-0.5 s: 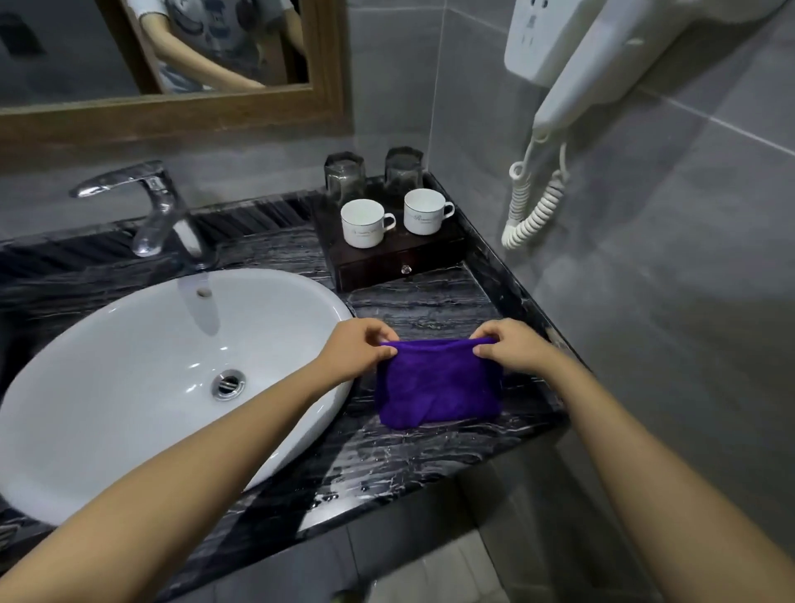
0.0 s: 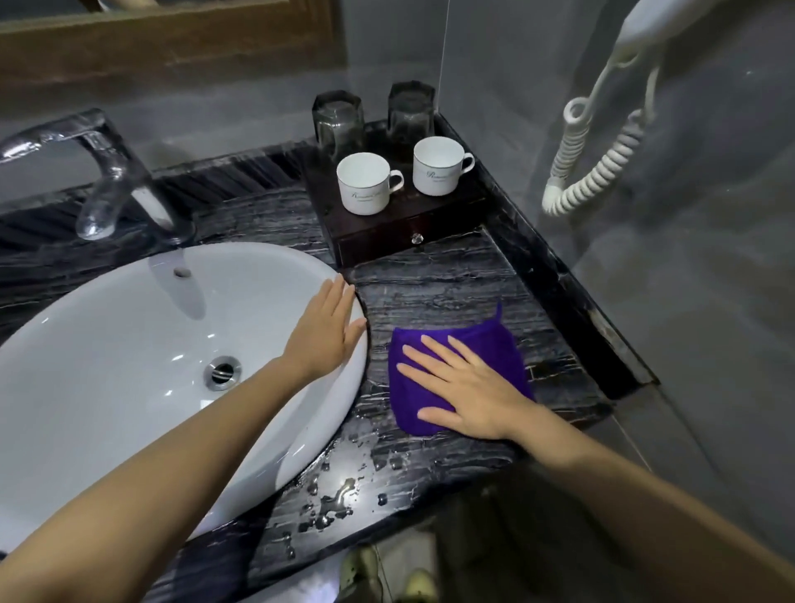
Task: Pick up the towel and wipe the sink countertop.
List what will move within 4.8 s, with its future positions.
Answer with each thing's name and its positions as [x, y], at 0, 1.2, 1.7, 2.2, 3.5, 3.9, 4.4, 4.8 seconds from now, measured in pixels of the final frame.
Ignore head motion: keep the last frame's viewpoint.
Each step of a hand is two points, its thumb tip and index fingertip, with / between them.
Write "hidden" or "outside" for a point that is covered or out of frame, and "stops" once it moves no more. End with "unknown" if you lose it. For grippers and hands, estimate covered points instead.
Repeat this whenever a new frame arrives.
purple towel: [457, 375] [443, 381] [510, 372] [466, 419] [336, 492] [377, 439] [263, 542] [302, 511]
left hand: [368, 325]/[347, 296] [376, 362]/[355, 318] [365, 409]/[346, 357] [363, 410]/[345, 357] [222, 498]/[225, 430] [133, 542]/[140, 483] [137, 540]/[144, 480] [131, 546]/[143, 479]
right hand: [419, 413]/[400, 364] [412, 404]/[394, 361] [475, 379]/[473, 338] [420, 402]/[452, 368] [295, 489]/[342, 446] [343, 427]/[371, 380] [205, 559]/[282, 503] [268, 516]/[319, 465]

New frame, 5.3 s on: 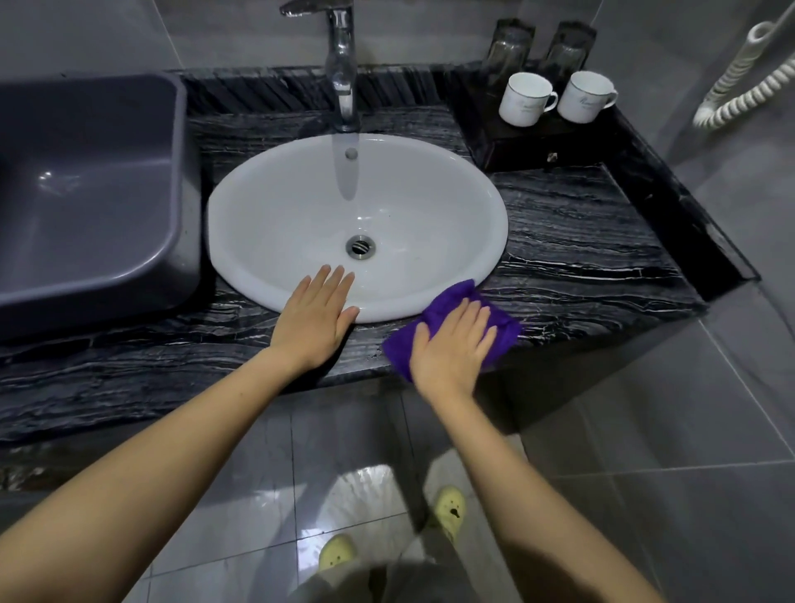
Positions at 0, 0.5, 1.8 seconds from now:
purple towel: [452, 331] [343, 363] [197, 363]
left hand: [355, 308]/[347, 273] [314, 349]/[320, 316] [147, 359]/[141, 351]
right hand: [424, 327]/[465, 310] [335, 382]/[350, 337] [212, 321]/[213, 314]

